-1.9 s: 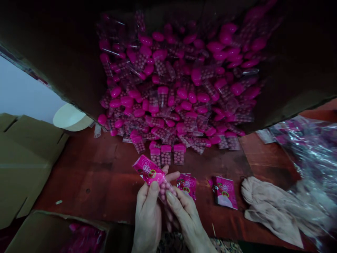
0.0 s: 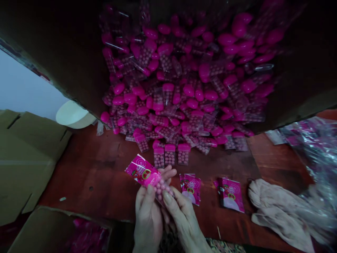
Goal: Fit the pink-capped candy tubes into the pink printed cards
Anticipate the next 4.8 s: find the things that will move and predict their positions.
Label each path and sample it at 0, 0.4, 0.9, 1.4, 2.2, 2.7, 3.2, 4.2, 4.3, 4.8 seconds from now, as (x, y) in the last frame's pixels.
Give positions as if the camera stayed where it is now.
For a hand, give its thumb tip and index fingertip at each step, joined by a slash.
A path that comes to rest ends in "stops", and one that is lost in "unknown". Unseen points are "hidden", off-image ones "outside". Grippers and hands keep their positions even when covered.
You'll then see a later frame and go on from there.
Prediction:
pink-capped candy tube: (160, 186) (162, 188) (158, 183) (163, 190) (165, 189) (165, 188) (167, 180) (163, 186) (164, 186) (171, 185)
pink printed card sleeve: (142, 171) (147, 171) (147, 160) (158, 165) (159, 165) (162, 164) (159, 160) (153, 169) (153, 168) (167, 176)
left hand: (151, 180)/(161, 172) (162, 176)/(171, 181) (155, 176)/(166, 179) (161, 180)/(167, 194) (163, 177)/(167, 191) (165, 176)/(167, 185) (160, 174)/(168, 175) (157, 173)/(165, 170) (156, 173)/(164, 170) (168, 184)/(171, 176)
right hand: (162, 192)/(161, 205) (161, 196)/(155, 200) (183, 183)/(177, 179) (181, 189)/(169, 170) (184, 186)/(172, 190) (181, 186)/(165, 179) (170, 188)/(168, 178) (165, 197)/(160, 189) (166, 199)/(161, 186) (172, 198)/(167, 182)

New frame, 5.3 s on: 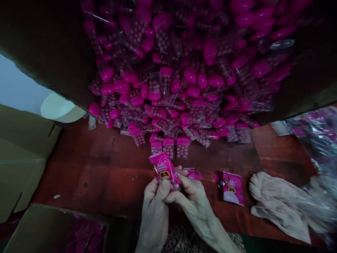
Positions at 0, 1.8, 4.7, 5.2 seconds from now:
left hand: (167, 175)/(174, 170) (130, 215)/(134, 200) unknown
right hand: (164, 188)/(164, 193) (269, 211)/(270, 194) (190, 187)/(189, 183) (195, 188)/(191, 183)

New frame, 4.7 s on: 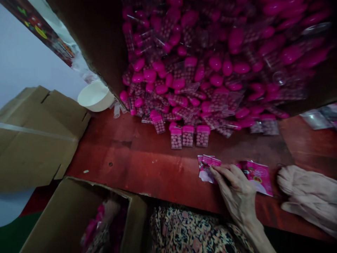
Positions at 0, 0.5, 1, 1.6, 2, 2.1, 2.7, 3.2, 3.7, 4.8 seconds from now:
pink-capped candy tube: (203, 136) (203, 136) (203, 136) (203, 136) (203, 136) (203, 136) (202, 133) (215, 160) (216, 163) (217, 166)
pink printed card sleeve: (210, 169) (211, 167) (223, 168) (250, 161) (255, 168) (250, 171) (189, 154) (196, 141) (204, 142) (215, 140)
right hand: (213, 171)/(210, 169) (218, 171)/(213, 168) (230, 176)/(223, 170) (243, 169)/(244, 153) (258, 167)/(245, 170) (254, 171)/(237, 171) (205, 135)/(208, 136) (220, 160)/(216, 165) (220, 164)/(217, 168) (222, 164)/(210, 158)

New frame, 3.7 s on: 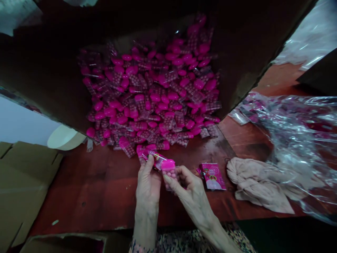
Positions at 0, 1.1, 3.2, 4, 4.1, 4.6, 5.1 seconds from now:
pink-capped candy tube: (170, 174) (170, 176) (160, 118) (164, 122) (163, 123) (171, 113) (180, 114)
pink printed card sleeve: (153, 159) (156, 157) (153, 104) (160, 105) (159, 106) (164, 96) (172, 96)
left hand: (152, 154)/(152, 156) (159, 160)/(157, 157) (153, 110)/(156, 108) (163, 113)/(164, 113) (162, 112)/(163, 112) (167, 102)/(170, 101) (177, 103)/(178, 104)
right hand: (167, 175)/(169, 178) (169, 174)/(163, 171) (142, 183)/(152, 155) outside/(106, 242) (125, 252)/(118, 238) (130, 202)/(126, 217) outside

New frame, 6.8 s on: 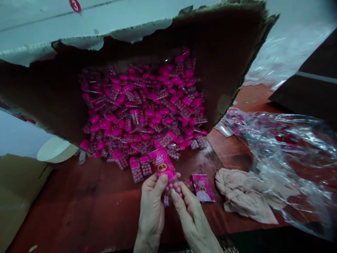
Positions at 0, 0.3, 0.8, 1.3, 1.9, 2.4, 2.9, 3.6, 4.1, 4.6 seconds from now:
pink-capped candy tube: (172, 183) (165, 193) (168, 195) (163, 196) (164, 204) (157, 202) (155, 206) hidden hidden hidden
pink printed card sleeve: (163, 164) (154, 172) (157, 176) (155, 183) (158, 188) (154, 193) (152, 199) hidden hidden hidden
left hand: (167, 173)/(170, 172) (158, 176)/(164, 171) (158, 182)/(167, 177) (160, 192)/(165, 188) (162, 198)/(171, 200) (157, 204)/(168, 206) (156, 209)/(168, 211) unknown
right hand: (175, 198)/(173, 182) (172, 205)/(169, 187) (173, 209)/(168, 193) (168, 220)/(162, 205) (158, 213)/(164, 224) (154, 212)/(159, 237) (153, 218)/(161, 250) (162, 205)/(161, 198) (170, 191)/(166, 189) (167, 198)/(167, 189)

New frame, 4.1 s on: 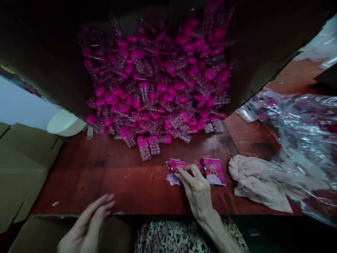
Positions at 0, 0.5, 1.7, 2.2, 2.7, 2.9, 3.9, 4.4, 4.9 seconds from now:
pink-capped candy tube: (154, 145) (154, 145) (159, 148) (160, 166) (169, 164) (170, 163) (165, 168) (172, 166) (131, 191)
pink printed card sleeve: (176, 169) (179, 175) (136, 156) (148, 151) (158, 145) (160, 146) (158, 147) (168, 152) (130, 177)
right hand: (179, 171)/(175, 168) (177, 177)/(178, 168) (157, 153)/(160, 155) (156, 172)/(160, 175) (167, 167)/(164, 167) (168, 168)/(165, 165) (165, 176)/(161, 184) (169, 172)/(163, 173) (158, 194)/(158, 196)

